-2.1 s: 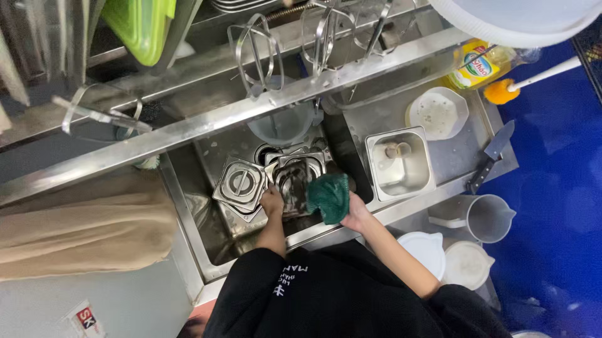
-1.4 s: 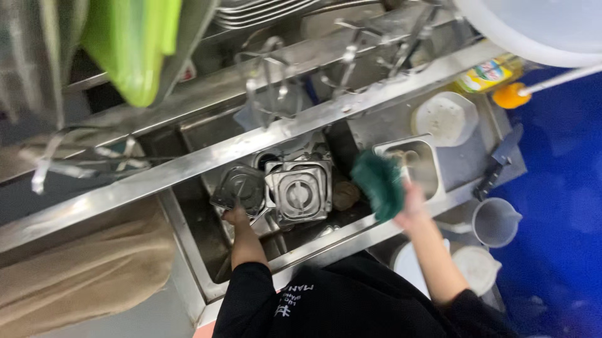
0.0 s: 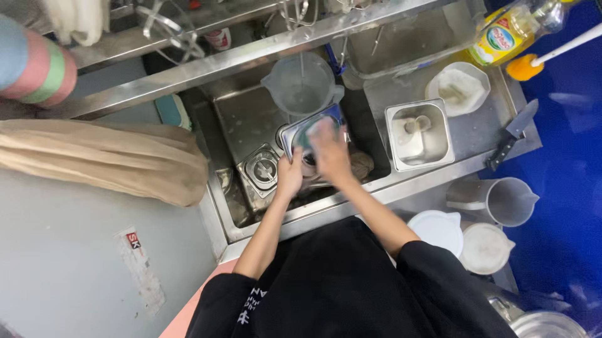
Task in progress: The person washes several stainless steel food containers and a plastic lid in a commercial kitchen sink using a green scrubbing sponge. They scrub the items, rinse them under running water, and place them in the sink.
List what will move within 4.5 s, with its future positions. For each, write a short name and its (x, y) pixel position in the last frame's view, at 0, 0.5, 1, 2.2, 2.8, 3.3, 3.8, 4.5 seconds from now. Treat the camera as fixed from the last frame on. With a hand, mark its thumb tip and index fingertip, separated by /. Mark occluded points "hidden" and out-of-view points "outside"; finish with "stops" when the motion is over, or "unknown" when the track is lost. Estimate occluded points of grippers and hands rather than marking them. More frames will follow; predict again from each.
green scrubbing sponge: (309, 137) (281, 144) (312, 128) (334, 182) (360, 163) (360, 174) (344, 176) (244, 164)
square stainless steel lid: (312, 134) (295, 141) (274, 133) (325, 150) (316, 152) (314, 166) stops
square stainless steel lid: (263, 170) (263, 170) (263, 170) (263, 170) (263, 170) (263, 170) (260, 159) (279, 140)
left hand: (299, 146)/(302, 156) (266, 146)/(278, 145) (255, 142)/(256, 138) (316, 143)/(299, 155) (313, 151)/(282, 151) (254, 167)/(255, 180) (252, 161)/(250, 166) (271, 185)/(272, 169)
right hand: (319, 141)/(315, 123) (283, 166)/(278, 154) (315, 138)/(322, 121) (347, 166)/(332, 169) (374, 154)/(358, 157) (376, 163)/(360, 167) (357, 164)/(341, 166) (250, 178)/(234, 152)

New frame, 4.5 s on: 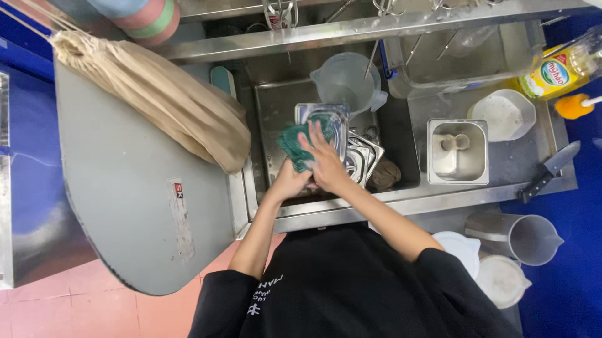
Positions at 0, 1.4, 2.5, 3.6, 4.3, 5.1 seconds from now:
green scrubbing sponge: (301, 142) (367, 131) (369, 143) (378, 124) (439, 98) (374, 134)
square stainless steel lid: (322, 134) (325, 143) (332, 139) (334, 133) (352, 145) (344, 127)
left hand: (316, 170)/(319, 156) (313, 163)/(310, 147) (319, 157)/(319, 145) (322, 155)/(321, 146) (333, 160)/(332, 154) (331, 145)/(330, 137)
right hand: (302, 158)/(296, 129) (363, 130)/(359, 132) (367, 138)/(366, 137) (380, 119)/(375, 130) (439, 109)/(447, 100) (353, 155)/(357, 132)

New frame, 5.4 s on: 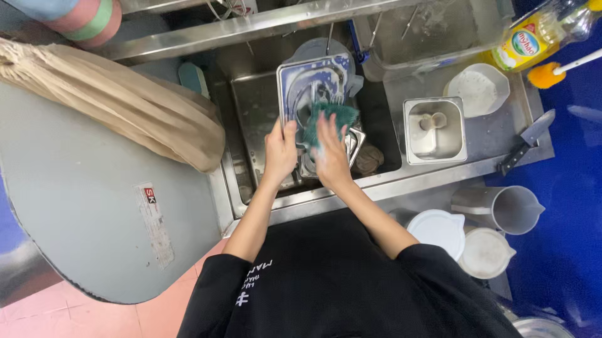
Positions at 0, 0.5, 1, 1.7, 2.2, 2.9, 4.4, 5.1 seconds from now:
green scrubbing sponge: (328, 123) (307, 125) (364, 107) (347, 167) (365, 162) (364, 166) (378, 169) (408, 102)
square stainless steel lid: (314, 101) (302, 98) (329, 121) (334, 133) (347, 141) (329, 153) stops
small clear plastic measuring cup: (434, 121) (434, 121) (434, 121) (434, 121) (434, 121) (434, 121) (352, 136) (386, 96)
flexible steel faucet with spray head: hidden hidden hidden hidden hidden (472, 31) (441, 65) (441, 65)
left hand: (292, 122)/(295, 120) (279, 118)/(285, 124) (321, 141)/(315, 135) (330, 124)/(314, 135) (378, 79)/(370, 74) (437, 52)/(426, 19) (359, 123)/(364, 132) (384, 81)/(392, 92)
right hand: (312, 150)/(318, 120) (300, 155)/(290, 128) (369, 134)/(350, 116) (363, 136)/(337, 141) (366, 151)/(365, 151) (362, 154)/(363, 154) (394, 153)/(376, 156) (422, 102)/(423, 96)

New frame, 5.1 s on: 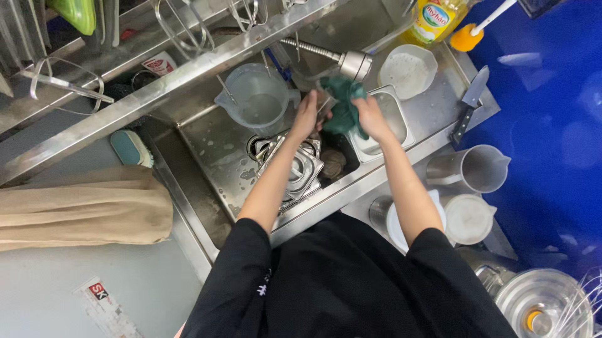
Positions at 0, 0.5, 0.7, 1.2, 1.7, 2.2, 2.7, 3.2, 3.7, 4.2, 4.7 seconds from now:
green scrubbing sponge: (342, 104) (361, 96) (375, 88) (381, 94) (342, 116) (331, 123) (310, 144) (289, 129) (282, 158) (292, 145) (298, 119)
small clear plastic measuring cup: (322, 103) (339, 95) (344, 95) (340, 102) (335, 111) (322, 124) (302, 133) (285, 137) (281, 160) (260, 150) (254, 168)
left hand: (312, 93)/(325, 99) (326, 78)/(339, 88) (336, 81)/(349, 89) (350, 85)/(355, 89) (327, 87)/(332, 95) (307, 107)/(311, 111) (292, 115)/(297, 110) (271, 125)/(278, 115) (280, 146)/(288, 158) (251, 159)/(244, 146) (245, 184)/(225, 175)
right hand: (355, 102)/(355, 94) (365, 85)/(365, 74) (378, 85)/(375, 72) (388, 93)/(386, 75) (350, 116)/(349, 106) (335, 116)/(353, 106) (300, 126)/(302, 126) (274, 137)/(295, 108) (281, 159)/(277, 135) (287, 141)/(281, 134) (287, 115)/(294, 115)

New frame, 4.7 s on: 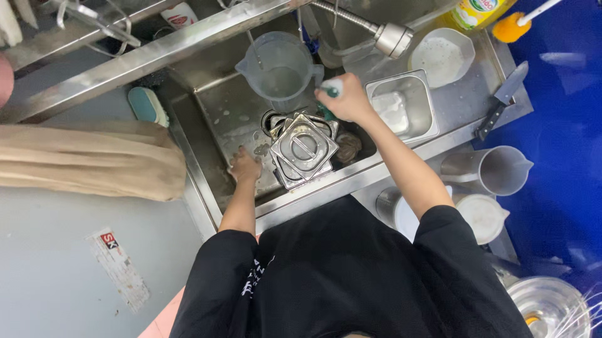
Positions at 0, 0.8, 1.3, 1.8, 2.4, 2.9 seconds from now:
green scrubbing sponge: (328, 99) (436, 59) (443, 53) (347, 100) (335, 105) (323, 110)
small clear plastic measuring cup: (270, 144) (258, 167) stops
square stainless steel food container: (401, 108) (407, 105) (378, 77) (351, 102) (329, 128) (318, 142)
left hand: (259, 159)/(240, 147) (378, 124)/(356, 108) (331, 109)/(344, 78) (326, 114)/(318, 102) (303, 125)/(296, 113) (300, 146)/(294, 123)
right hand: (319, 92)/(325, 94) (437, 67)/(444, 56) (436, 59)/(452, 47) (344, 117)/(353, 103) (307, 151)/(308, 149) (333, 130)/(319, 111)

